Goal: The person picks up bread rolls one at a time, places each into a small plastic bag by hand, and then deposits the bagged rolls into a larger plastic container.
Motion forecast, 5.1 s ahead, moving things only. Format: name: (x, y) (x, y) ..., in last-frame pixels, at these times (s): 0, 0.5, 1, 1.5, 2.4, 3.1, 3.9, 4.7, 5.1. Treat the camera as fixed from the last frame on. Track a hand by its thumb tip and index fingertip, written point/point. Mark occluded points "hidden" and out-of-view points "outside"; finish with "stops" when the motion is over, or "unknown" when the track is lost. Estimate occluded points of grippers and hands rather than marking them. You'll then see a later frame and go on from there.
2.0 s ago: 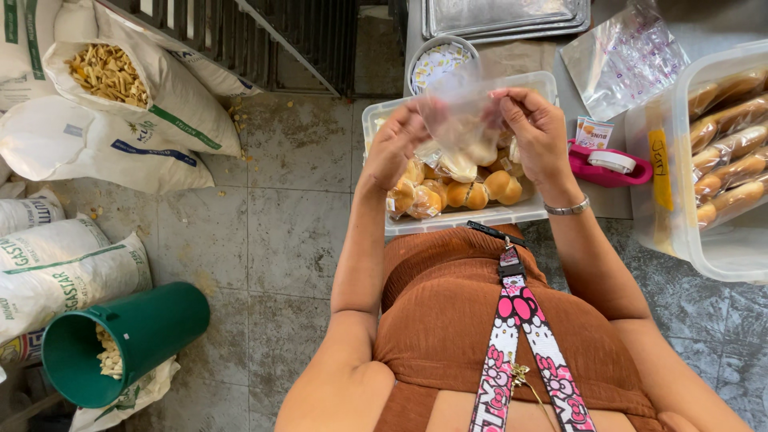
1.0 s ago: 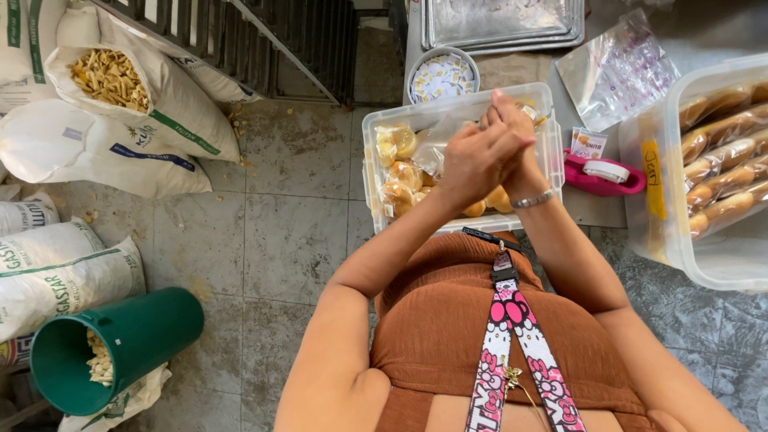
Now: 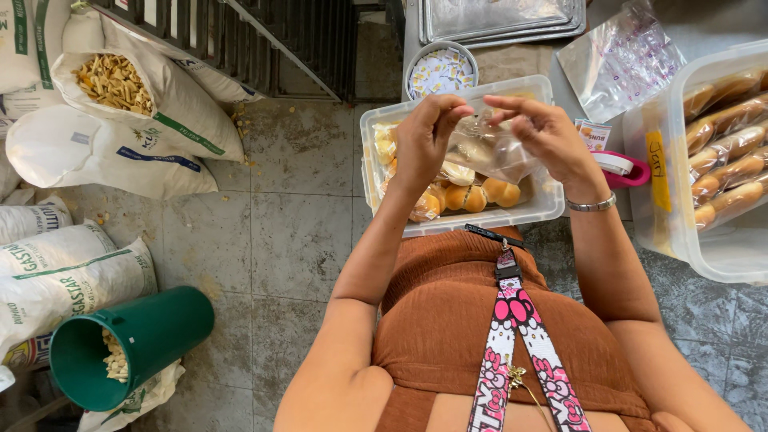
small clear plastic bag: (494, 144) (513, 134) (532, 126) (525, 113) (493, 132) (491, 145) (479, 138) (494, 146) (458, 148)
golden bread roll: (475, 150) (475, 150) (486, 156) (491, 145) (438, 144) (435, 155) (443, 174) (422, 143) (429, 85)
left hand: (466, 108)/(460, 102) (470, 162)/(466, 161) (496, 151)/(483, 128) (497, 162)/(494, 140) (469, 142)/(461, 83) (461, 148)/(451, 117) (454, 200)/(465, 160) (417, 149)/(430, 93) (451, 105)/(428, 63)
right hand: (509, 125)/(495, 105) (517, 110)/(521, 107) (559, 85)/(558, 78) (547, 81)/(550, 74) (490, 102)/(491, 82) (483, 125)/(479, 116) (477, 123)/(486, 119) (524, 117)/(498, 127) (500, 161)/(492, 160)

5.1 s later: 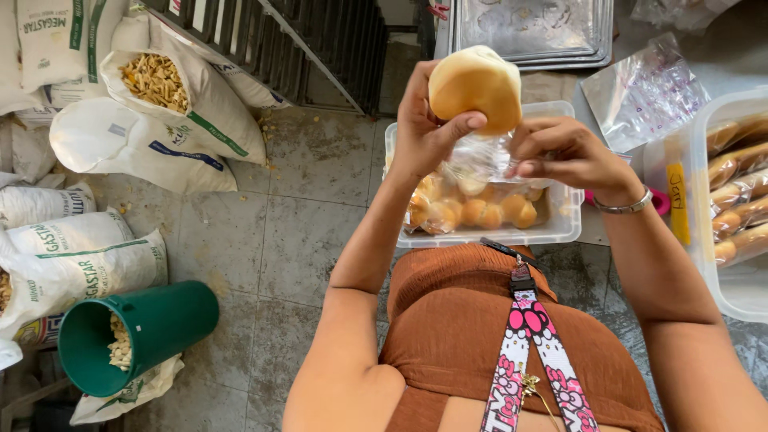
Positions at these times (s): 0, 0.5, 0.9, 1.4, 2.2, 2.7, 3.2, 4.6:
small clear plastic bag: (482, 161) (500, 151) (531, 165) (524, 149) (518, 150) (513, 133) (525, 160) (493, 190)
golden bread roll: (475, 92) (496, 136) (530, 169) (528, 161) (515, 165) (512, 143) (526, 162) (493, 192)
small white and yellow label: hidden hidden hidden hidden (460, 76) hidden hidden (490, 206)
left hand: (480, 119)/(460, 77) (498, 164)/(510, 97) (505, 185)/(519, 162) (463, 97)/(458, 83) (465, 75)/(463, 73) (514, 140)/(509, 132) (518, 165)/(502, 151) (487, 194)/(505, 184)
right hand: (523, 176)/(515, 175) (545, 154)/(538, 148) (545, 143)/(546, 141) (513, 179)/(527, 171) (526, 172)/(535, 162) (529, 160)/(529, 141) (561, 161)/(561, 154) (514, 149)/(534, 136)

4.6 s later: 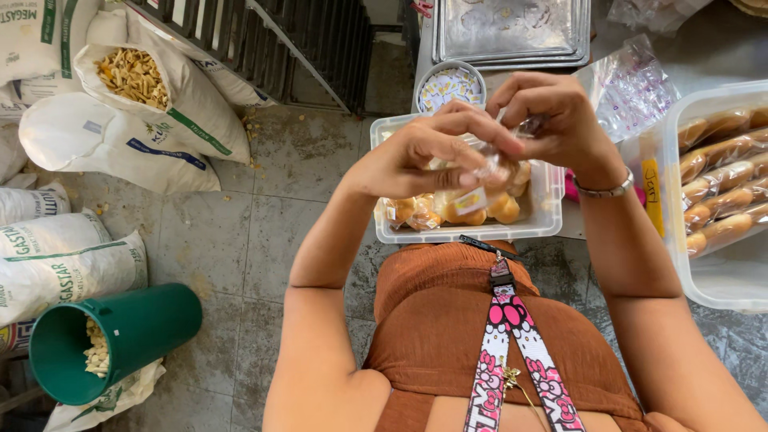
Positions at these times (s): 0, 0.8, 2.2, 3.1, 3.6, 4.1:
small clear plastic bag: (473, 185) (500, 132) (490, 108) (495, 127) (479, 175) (484, 172)
golden bread roll: (473, 187) (499, 132) (491, 110) (495, 127) (474, 178) (481, 175)
small white and yellow label: (470, 200) hidden (461, 114) hidden hidden hidden
left hand: (465, 188)/(482, 178) (495, 125)/(493, 120) (474, 74)/(466, 50) (482, 154)/(479, 142) (485, 154)/(486, 147) (479, 160)/(481, 143)
right hand: (494, 146)/(513, 133) (498, 139)/(520, 109) (521, 89)/(524, 95) (483, 128)/(486, 132) (494, 148)/(495, 142) (488, 156)/(490, 148)

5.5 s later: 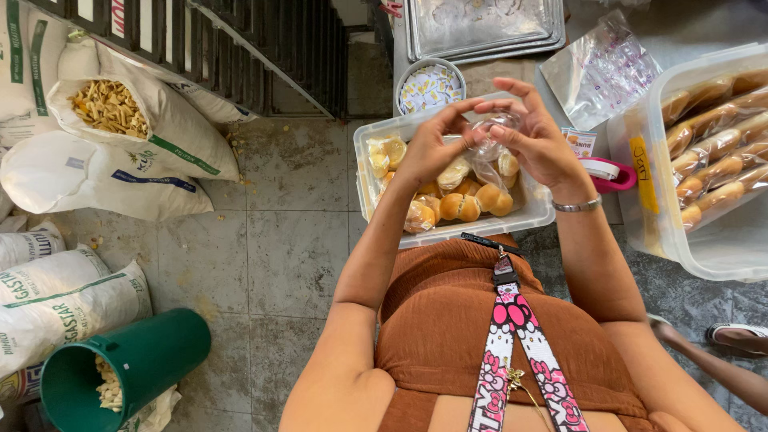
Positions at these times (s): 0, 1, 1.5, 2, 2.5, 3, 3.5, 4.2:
small clear plastic bag: (491, 139) (463, 141) (492, 149) (493, 143) (497, 146) (471, 182) (454, 155) (465, 184)
golden double bread roll: (460, 208) (460, 208) (460, 208) (466, 205) (481, 177) (410, 153) (390, 153) (405, 161)
left hand: (479, 138)/(478, 104) (479, 139)/(470, 98) (458, 121)/(460, 123) (498, 207)/(484, 186) (483, 192)/(476, 166) (410, 148)/(411, 141) (400, 171)/(409, 119) (404, 179)/(420, 129)
right hand: (497, 131)/(502, 82) (482, 132)/(479, 126) (489, 113)/(489, 108) (514, 102)/(527, 104) (525, 104)/(524, 101) (450, 190)/(458, 143) (446, 140)/(445, 129) (447, 166)/(453, 164)

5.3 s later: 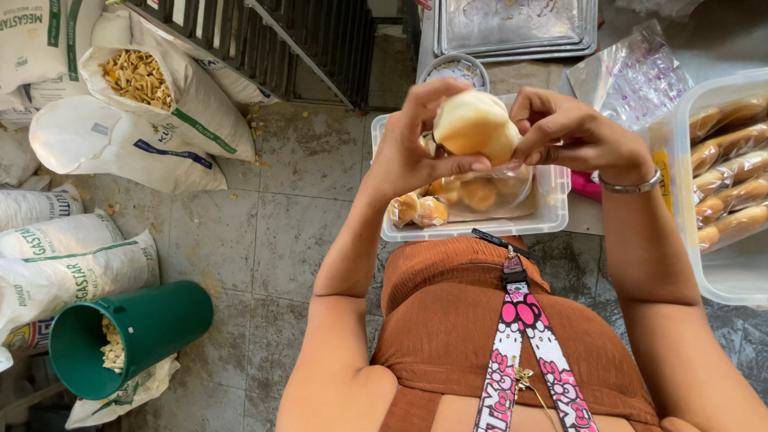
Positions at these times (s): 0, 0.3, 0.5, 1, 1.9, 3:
small clear plastic bag: (494, 186) (485, 155) (500, 176) (494, 182) (489, 189) (500, 127)
golden double bread roll: (476, 128) (483, 136) (498, 176) (499, 179) (493, 185) (498, 121)
left hand: (487, 168)/(464, 83) (491, 165)/(482, 90) (495, 191)/(498, 174) (476, 87)/(477, 82) (455, 85)/(452, 83) (481, 147)/(461, 134)
right hand: (530, 171)/(520, 167) (526, 163)/(519, 159) (520, 175)/(517, 170) (510, 208)/(507, 209) (500, 208)/(501, 207) (523, 141)/(527, 127)

